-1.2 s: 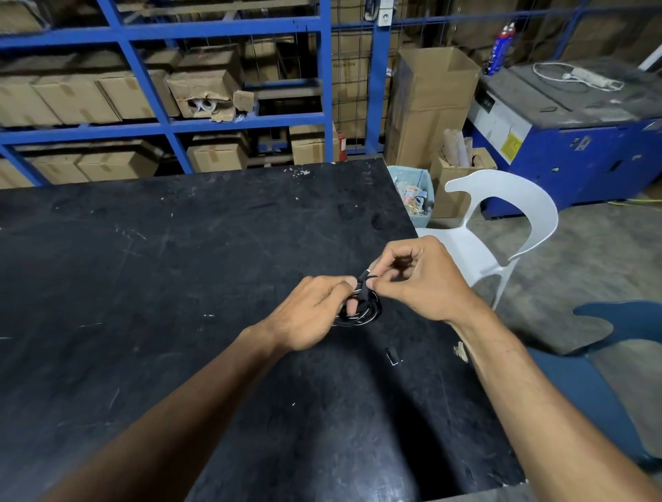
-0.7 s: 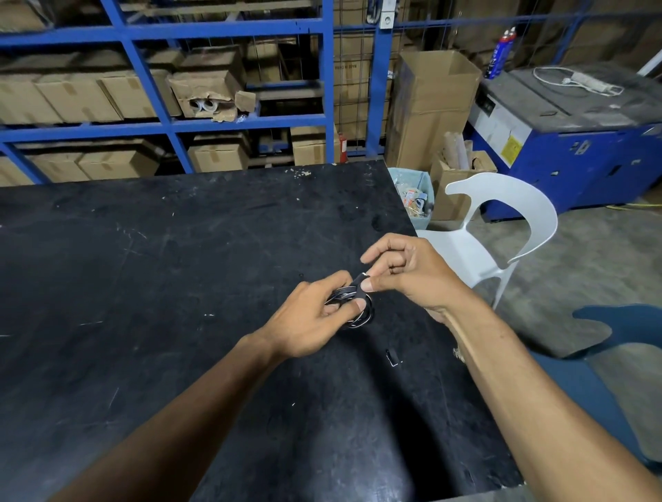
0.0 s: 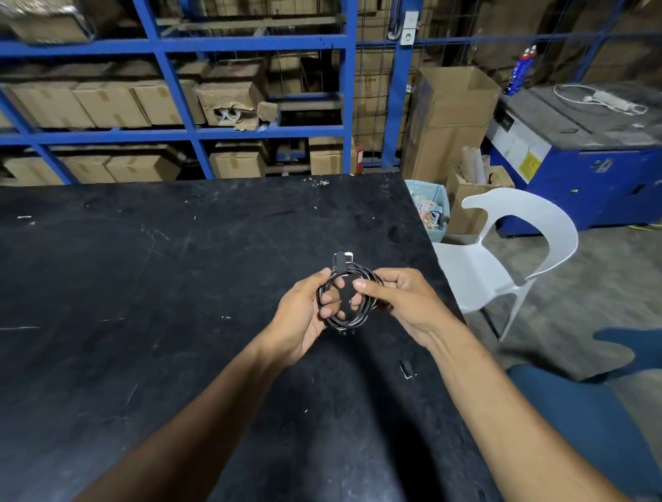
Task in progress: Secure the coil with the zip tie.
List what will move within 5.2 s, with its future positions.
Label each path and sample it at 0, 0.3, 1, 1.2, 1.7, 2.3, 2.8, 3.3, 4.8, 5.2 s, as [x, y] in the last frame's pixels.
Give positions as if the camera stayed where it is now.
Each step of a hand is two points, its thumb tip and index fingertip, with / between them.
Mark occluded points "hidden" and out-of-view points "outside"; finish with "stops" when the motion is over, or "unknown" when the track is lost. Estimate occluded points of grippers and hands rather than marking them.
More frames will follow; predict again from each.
coiled black cable: [346, 297] [338, 277] [347, 300] [345, 299] [341, 330] [353, 329] [345, 310] [352, 299] [370, 315] [365, 327]
small black zip tie: [407, 370] [407, 370] [407, 370] [407, 370] [411, 366] [402, 363] [386, 303] [358, 309] [378, 288] [373, 289]
left hand: [328, 271]/[342, 286] [311, 262]/[325, 273] [335, 290]/[338, 257] [338, 288]/[351, 282] [332, 300]/[338, 320] [337, 314]/[349, 316] [332, 294]/[340, 301] [335, 285]/[340, 296] [358, 297]/[370, 302] [361, 289]/[357, 322]
right hand: [356, 284]/[353, 287] [341, 287]/[343, 275] [349, 287]/[350, 276] [353, 283]/[357, 260] [426, 358]/[422, 358] [401, 365]/[403, 364] [396, 313]/[392, 307] [367, 309]/[359, 308] [385, 293]/[383, 285] [379, 297]/[378, 290]

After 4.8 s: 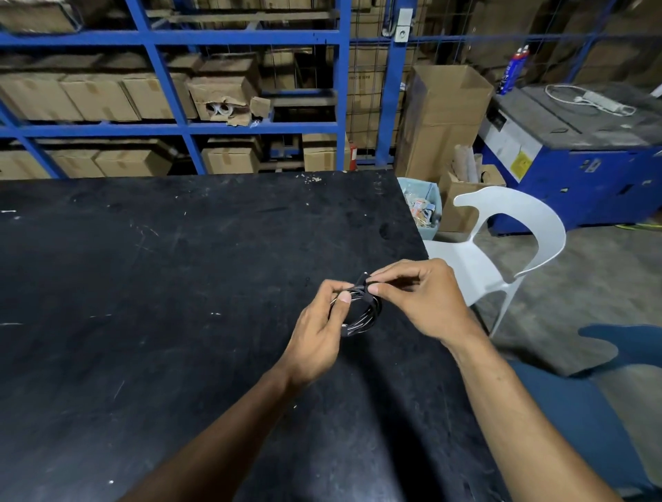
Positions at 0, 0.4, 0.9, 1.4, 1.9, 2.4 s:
coiled black cable: [356, 311] [351, 322] [353, 329] [355, 305] [339, 336] [336, 323]
small black zip tie: [363, 283] [358, 283] [365, 291] [384, 279] [363, 332] [356, 322]
left hand: [344, 292]/[356, 297] [348, 284]/[343, 317] [351, 292]/[348, 323] [342, 307]/[344, 304] [330, 344]/[321, 336] [320, 329]/[319, 321]
right hand: [372, 288]/[370, 280] [366, 292]/[364, 285] [365, 298]/[384, 280] [379, 283]/[376, 270] [357, 339]/[366, 332] [351, 325]/[357, 322]

